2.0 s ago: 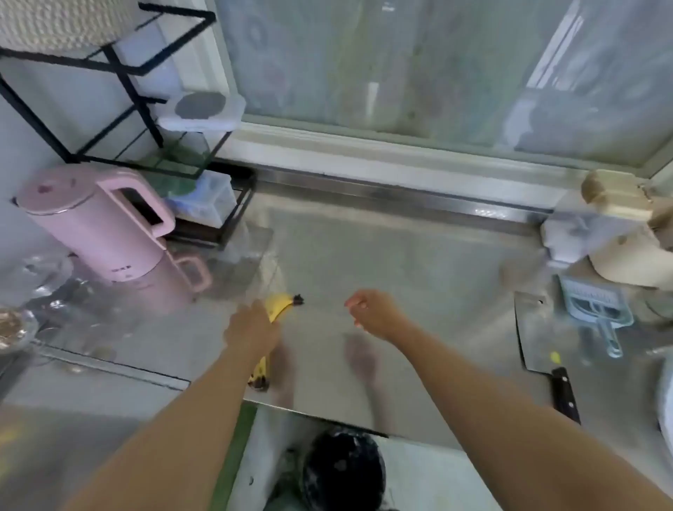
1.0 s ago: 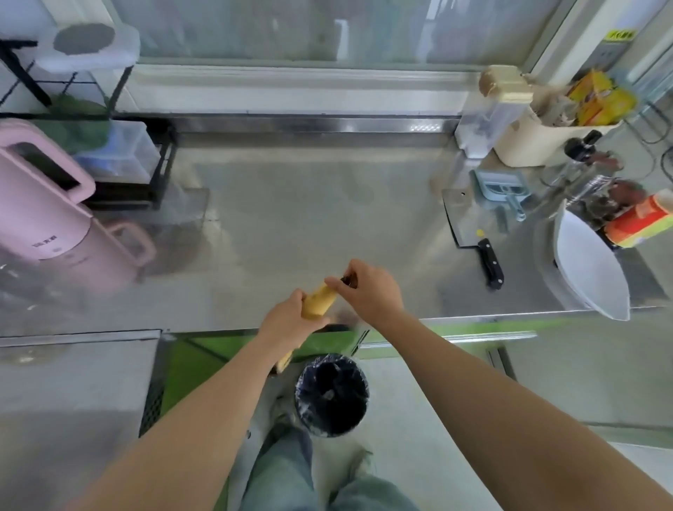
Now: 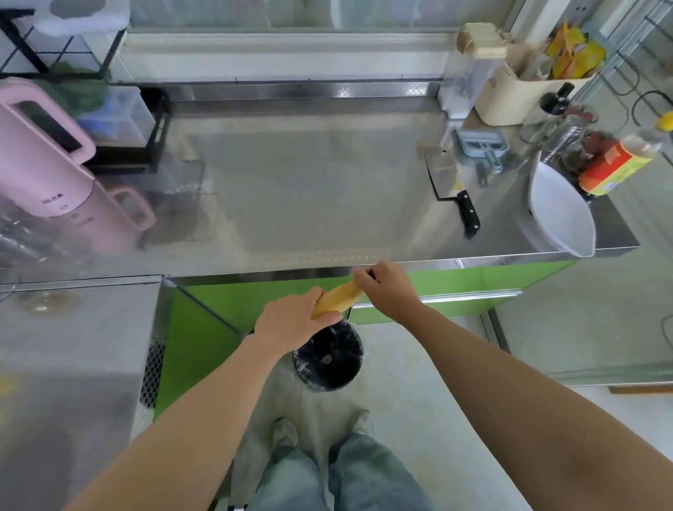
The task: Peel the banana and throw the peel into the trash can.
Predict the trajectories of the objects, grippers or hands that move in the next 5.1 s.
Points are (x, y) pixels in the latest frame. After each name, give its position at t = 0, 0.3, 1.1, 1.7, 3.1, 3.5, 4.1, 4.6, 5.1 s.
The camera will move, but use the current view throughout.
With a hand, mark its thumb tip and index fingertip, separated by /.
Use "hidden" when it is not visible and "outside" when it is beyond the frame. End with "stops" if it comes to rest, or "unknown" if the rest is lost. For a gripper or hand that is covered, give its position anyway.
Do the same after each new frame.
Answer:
banana: (328, 303) (328, 301) (318, 298) (319, 298) (314, 289) (315, 286) (305, 276) (290, 272) (304, 272)
banana peel: hidden hidden hidden hidden hidden hidden (323, 283) (317, 295) (325, 308)
left hand: (341, 310)/(320, 301) (342, 306)/(324, 294) (338, 298)/(325, 293) (343, 294)/(333, 294) (337, 274)/(330, 274) (320, 263)/(323, 272) (294, 259)/(308, 258) (290, 262)/(301, 268) (308, 266)/(315, 264)
right hand: (356, 271)/(379, 286) (359, 269)/(378, 283) (333, 260)/(338, 262) (332, 260)/(346, 260) (329, 240)/(340, 238) (336, 246)/(344, 242) (348, 298)/(348, 294) (333, 316)/(333, 321) (346, 333)/(350, 321)

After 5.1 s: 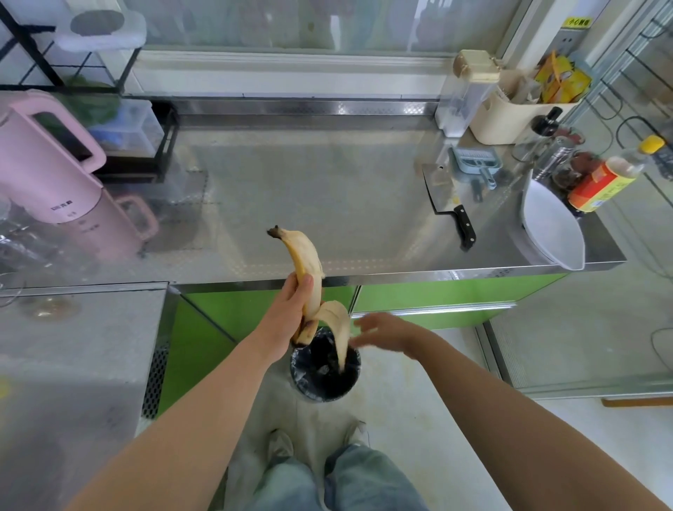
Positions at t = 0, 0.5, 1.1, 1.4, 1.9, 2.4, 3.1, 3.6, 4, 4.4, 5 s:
banana: (309, 280) (335, 300) (341, 298) (340, 297) (335, 291) (336, 286) (309, 257) (299, 255) (322, 266) (339, 278) (329, 264)
banana peel: (329, 315) (319, 346) (315, 343) (311, 347) (315, 338) (316, 333) (324, 308) (325, 300) (325, 318) (335, 325) (320, 313)
left hand: (314, 274)/(320, 272) (338, 301)/(346, 294) (344, 307)/(350, 298) (342, 307)/(347, 298) (341, 303)/(343, 291) (342, 297)/(345, 284) (329, 258)/(327, 248) (311, 246)/(313, 242) (336, 264)/(336, 267) (352, 281)/(342, 275) (344, 277)/(324, 267)
right hand: (349, 340)/(352, 329) (338, 257)/(336, 255) (356, 261)/(349, 269) (347, 262)/(347, 268) (352, 254)/(353, 262) (345, 244)/(338, 248) (368, 254)/(369, 258) (381, 311)/(384, 313) (360, 250)/(351, 250) (336, 247)/(328, 261) (339, 232)/(332, 246)

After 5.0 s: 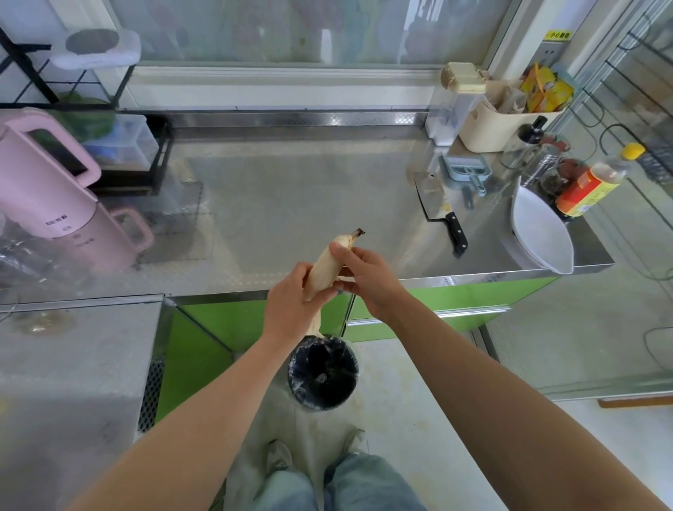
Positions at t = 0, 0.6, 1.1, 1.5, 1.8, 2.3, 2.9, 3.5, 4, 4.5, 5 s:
banana: (323, 274) (317, 268) (303, 264) (297, 263) (298, 261) (286, 265) (292, 264) (279, 267) (276, 270) (276, 276) (284, 278)
banana peel: (316, 322) (339, 301) (335, 295) (334, 295) (329, 300) (330, 297) (333, 298) (319, 294) (320, 294) (317, 303) (325, 305)
left hand: (338, 287)/(318, 277) (337, 286)/(324, 274) (319, 271)/(311, 266) (314, 268)/(306, 266) (313, 266)/(306, 265) (299, 262)/(296, 264) (308, 263)/(299, 265) (299, 254)/(284, 269) (297, 257)/(282, 271) (296, 264)/(279, 275) (304, 270)/(289, 273)
right hand: (332, 243)/(326, 256) (357, 249)/(344, 253) (373, 255)/(353, 278) (346, 276)/(342, 281) (348, 276)/(344, 283) (355, 281)/(351, 282) (345, 284)/(347, 281) (313, 300)/(326, 286) (311, 292)/(329, 286) (322, 294)/(327, 290) (337, 281)/(340, 292)

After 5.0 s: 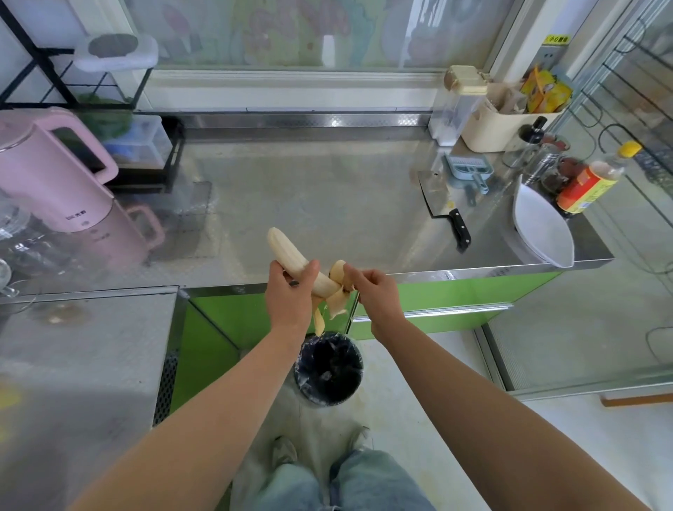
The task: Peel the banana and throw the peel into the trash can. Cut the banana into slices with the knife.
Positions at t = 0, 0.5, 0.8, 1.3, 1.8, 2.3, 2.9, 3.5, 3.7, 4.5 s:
banana: (298, 266) (307, 267) (312, 267) (328, 273) (325, 276) (291, 276) (276, 290) (284, 284) (294, 270) (339, 220)
banana peel: (336, 292) (344, 306) (340, 311) (332, 325) (345, 318) (352, 307) (347, 347) (326, 363) stops
left hand: (317, 258)/(302, 262) (316, 261)/(314, 257) (319, 262)/(319, 252) (351, 266)/(338, 266) (330, 276)/(328, 269) (297, 272)/(293, 267) (281, 283)/(275, 284) (288, 277)/(284, 278) (298, 262)/(291, 264) (328, 222)/(316, 203)
right hand: (348, 270)/(350, 280) (350, 286)/(353, 290) (344, 282)/(336, 292) (330, 287)/(328, 303) (350, 285)/(349, 293) (351, 282)/(352, 292) (338, 319)/(336, 325) (336, 290)/(326, 302) (343, 263)/(334, 276) (350, 217)/(352, 218)

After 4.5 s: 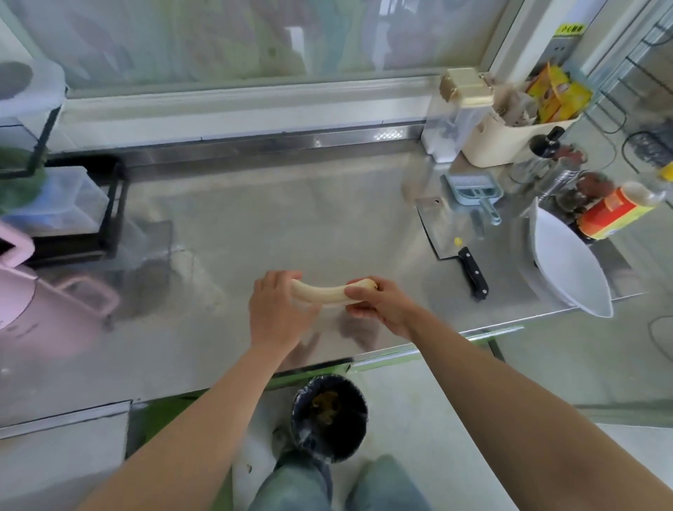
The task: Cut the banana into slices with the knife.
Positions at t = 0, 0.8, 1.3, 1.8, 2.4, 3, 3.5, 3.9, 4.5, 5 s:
banana: (329, 294) (352, 285) (344, 291) (325, 294) (323, 297) stops
cleaver with black handle: (453, 245) (452, 243) (435, 241) (375, 245) (368, 257) (361, 262) (359, 268) (360, 261) (354, 268) (357, 259)
left hand: (317, 300)/(299, 274) (363, 291)/(360, 273) (356, 296)/(351, 280) (337, 296)/(334, 281) (341, 305)/(348, 283) (340, 303)/(350, 285) (343, 296)/(351, 278) (341, 303)/(350, 287) (343, 298)/(351, 281) (344, 295)/(348, 281)
right hand: (344, 290)/(345, 286) (453, 265)/(464, 248) (437, 264)/(445, 260) (386, 258)/(397, 260) (378, 266)/(381, 270) (378, 269)/(379, 273) (375, 280)/(376, 282) (378, 270)/(380, 272) (368, 276)/(368, 277) (374, 269)/(377, 271)

